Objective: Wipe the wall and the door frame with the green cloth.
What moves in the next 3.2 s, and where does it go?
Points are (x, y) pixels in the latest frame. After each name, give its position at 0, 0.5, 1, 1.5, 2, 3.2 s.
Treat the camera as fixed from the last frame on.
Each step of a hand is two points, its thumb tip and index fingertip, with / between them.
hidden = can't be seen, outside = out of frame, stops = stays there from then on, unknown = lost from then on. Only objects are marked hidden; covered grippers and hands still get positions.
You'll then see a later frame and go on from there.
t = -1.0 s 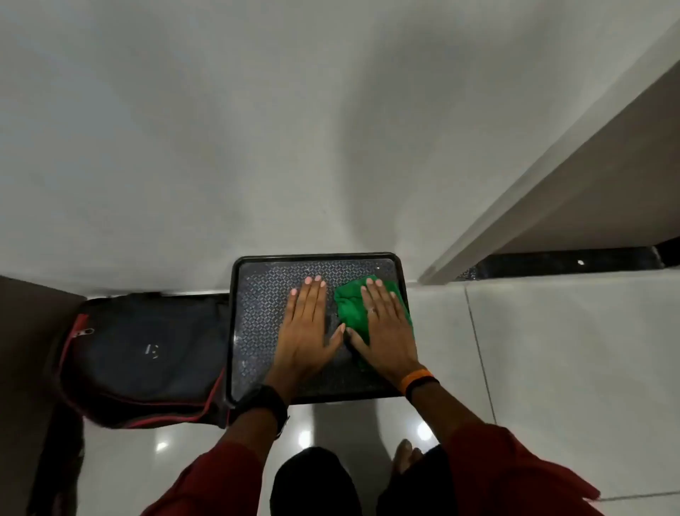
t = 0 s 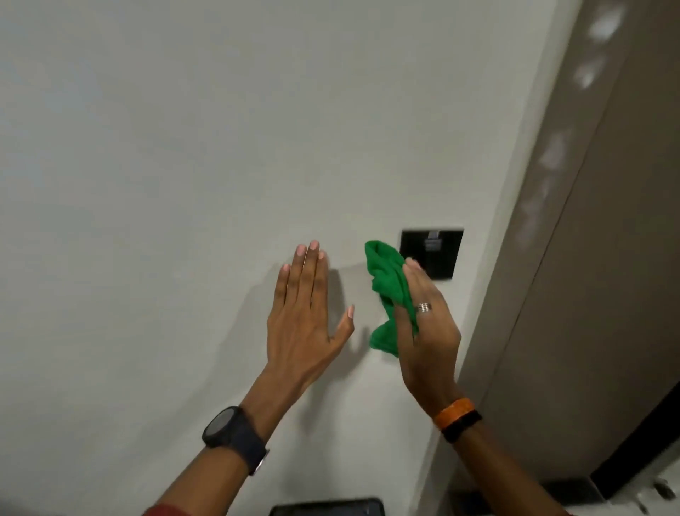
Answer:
green cloth: (391, 296) outside outside (615, 5) (576, 121) (530, 245)
left hand: (345, 301)/(314, 250) (470, 38)/outside (484, 74)/outside (485, 76)/outside (502, 96)/(492, 24) (497, 146)/(495, 85)
right hand: (402, 300)/(409, 264) outside outside outside (526, 119)/(595, 47) (490, 241)/(538, 206)

